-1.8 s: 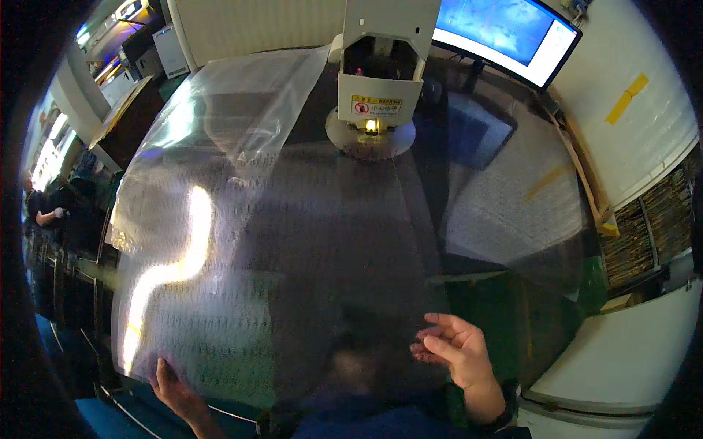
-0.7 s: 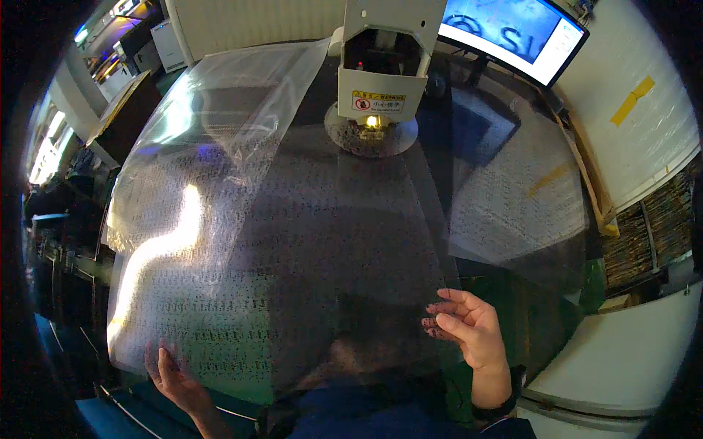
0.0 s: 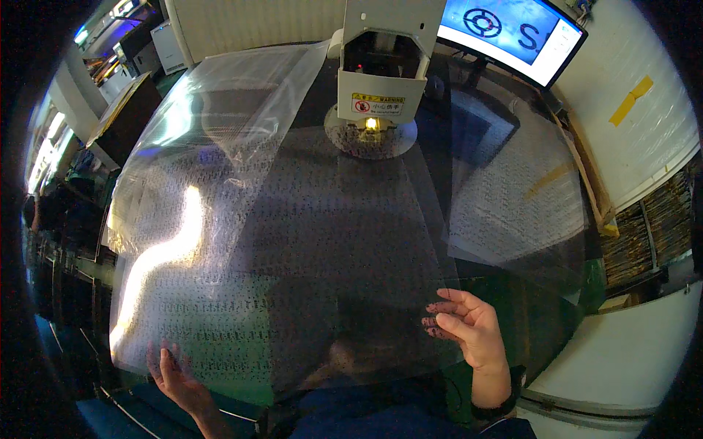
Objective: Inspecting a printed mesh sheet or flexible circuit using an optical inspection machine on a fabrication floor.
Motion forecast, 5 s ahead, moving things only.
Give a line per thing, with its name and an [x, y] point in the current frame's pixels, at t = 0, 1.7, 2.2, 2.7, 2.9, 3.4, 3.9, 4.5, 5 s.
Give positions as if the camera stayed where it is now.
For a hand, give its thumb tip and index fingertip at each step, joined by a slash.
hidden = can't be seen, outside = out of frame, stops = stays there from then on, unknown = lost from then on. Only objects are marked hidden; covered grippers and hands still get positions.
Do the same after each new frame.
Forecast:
clear film sheet with printed black characters: [280, 255] [279, 254] [273, 257] [229, 286] [216, 278] [447, 288] [471, 281] [462, 261] [463, 258]
left hand: [162, 357]/[152, 345] [161, 361]/[152, 350] [167, 359]/[159, 352] [153, 378]/[141, 369] [158, 379]/[146, 370] [268, 380]/[268, 366] [287, 361]/[285, 368] [287, 332]/[283, 341] [287, 328]/[282, 338]
right hand: [442, 315]/[441, 292] [439, 315]/[437, 290] [440, 312]/[438, 286] [393, 352]/[391, 312] [372, 364]/[367, 325] [577, 349]/[589, 323] [584, 356]/[596, 333] [584, 346]/[594, 324] [588, 338]/[598, 318]

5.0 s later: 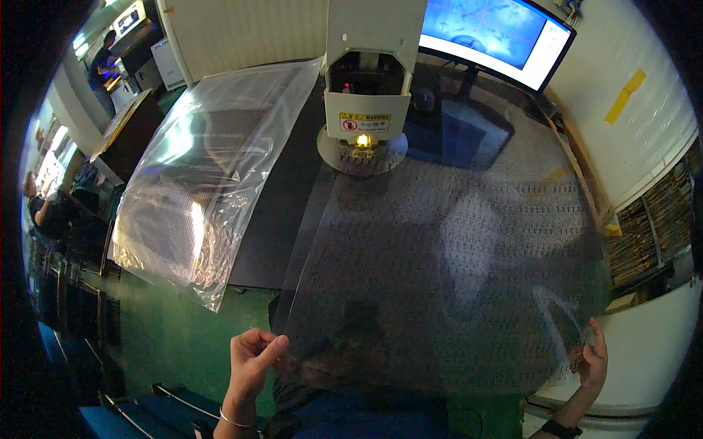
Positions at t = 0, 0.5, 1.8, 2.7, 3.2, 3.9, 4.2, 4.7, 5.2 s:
clear film sheet with printed black characters: [456, 269] [456, 269] [464, 278] [463, 269] [463, 269] [427, 297] [424, 314] [438, 294] [430, 227]
left hand: [284, 339]/[280, 349] [284, 338]/[279, 346] [310, 364]/[305, 355] [308, 345]/[305, 331] [307, 344]/[304, 329] [273, 365]/[272, 369] [279, 349]/[283, 345] [285, 324]/[290, 318] [263, 337]/[268, 328]
right hand: [590, 342]/[600, 321] [588, 344]/[598, 320] [587, 363]/[604, 331] [587, 355]/[604, 321] [587, 353]/[605, 319] [577, 335]/[575, 325] [560, 312]/[555, 305] [578, 314]/[581, 300] [578, 315]/[576, 303]

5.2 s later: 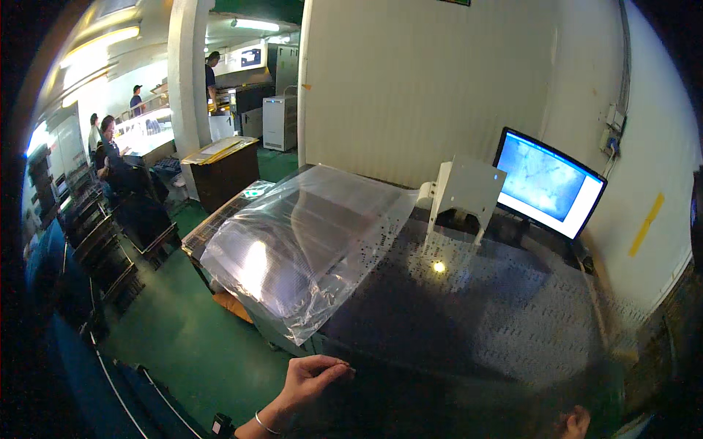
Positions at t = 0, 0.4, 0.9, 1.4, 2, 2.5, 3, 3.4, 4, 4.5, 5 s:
clear film sheet with printed black characters: [478, 318] [483, 315] [484, 321] [519, 337] [549, 345] [536, 321] [523, 322] stops
clear sheet with fine printed mesh pattern: [291, 241] [291, 241] [291, 241] [291, 241] [291, 241] [291, 241] [291, 241] [285, 251] [309, 308] [312, 314] [312, 315]
left hand: [343, 368]/[346, 365] [339, 366]/[342, 363] [343, 363]/[346, 360] [415, 334]/[415, 299] [357, 366]/[365, 357] [303, 346]/[304, 343] [288, 322]/[271, 293] [272, 294]/[275, 288] [337, 412]/[341, 402] [287, 375]/[296, 383] [320, 404]/[319, 387]
right hand: [573, 414]/[573, 406] [570, 413]/[570, 404] [571, 417]/[570, 407] outside/[564, 434] [539, 418]/[546, 414] [533, 372]/[535, 372] [542, 397]/[531, 388] [504, 386]/[499, 372] [364, 381]/[354, 376] [371, 379]/[360, 372] [371, 383]/[361, 371]

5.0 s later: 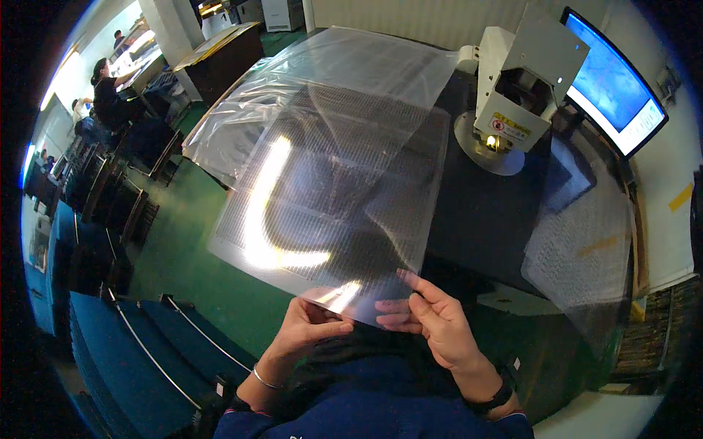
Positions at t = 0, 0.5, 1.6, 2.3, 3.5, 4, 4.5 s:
clear sheet with fine printed mesh pattern: [335, 198] [334, 196] [335, 192] [333, 196] [335, 197] [349, 181] [412, 93]
left hand: [349, 324]/[347, 299] [324, 285]/[340, 284] [315, 272]/[334, 279] [325, 273]/[343, 276] [341, 284]/[356, 288] [367, 337]/[384, 308] [376, 305]/[379, 262]
right hand: [415, 296]/[400, 276] [412, 302]/[398, 278] [413, 300]/[398, 278] [426, 299]/[440, 257] [420, 296]/[403, 286] [409, 284]/[402, 277] [548, 251]/[542, 230]

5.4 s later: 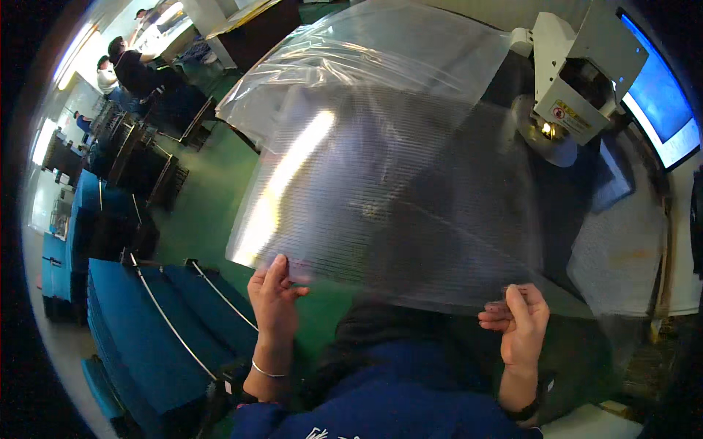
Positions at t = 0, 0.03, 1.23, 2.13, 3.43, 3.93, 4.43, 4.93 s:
clear sheet with fine printed mesh pattern: [390, 195] [391, 195] [386, 199] [403, 197] [419, 163] [431, 144] [433, 140] [367, 193]
left hand: [280, 255]/[292, 257] [280, 255]/[291, 258] [323, 267]/[327, 273] [297, 255]/[304, 276] [290, 254]/[282, 240] [278, 257]/[268, 242] [290, 252]/[279, 237] [316, 254]/[323, 261]
right hand: [515, 286]/[508, 291] [515, 286]/[508, 292] [546, 271]/[514, 273] [522, 246]/[497, 240] [505, 280]/[510, 254] [508, 288]/[510, 261] [490, 289]/[494, 265] [441, 313]/[452, 271]

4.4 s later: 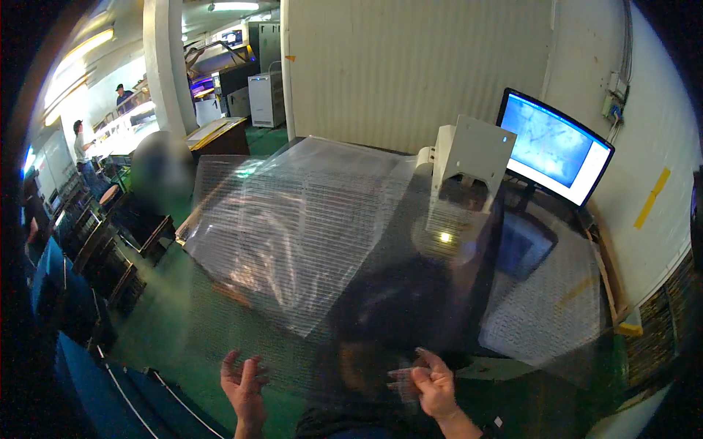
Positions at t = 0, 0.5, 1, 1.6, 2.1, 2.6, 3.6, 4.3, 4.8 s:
clear sheet with fine printed mesh pattern: [341, 274] [299, 318] [312, 325] [223, 293] [271, 290] [175, 232] [316, 330] [326, 333] [364, 325]
left hand: [247, 362]/[237, 352] [267, 364]/[273, 371] [238, 361]/[233, 351] [158, 343]/[153, 332] [268, 356]/[268, 348] [137, 345]/[139, 325] [236, 369]/[230, 361] [226, 374]/[212, 362] [238, 355]/[221, 343]
right hand: [411, 372]/[411, 354] [371, 396]/[375, 366] [421, 381]/[421, 368] [395, 394]/[394, 373] [393, 392]/[383, 372] [389, 391]/[383, 367] [420, 403]/[420, 400] [429, 412]/[430, 399] [449, 394]/[453, 383]

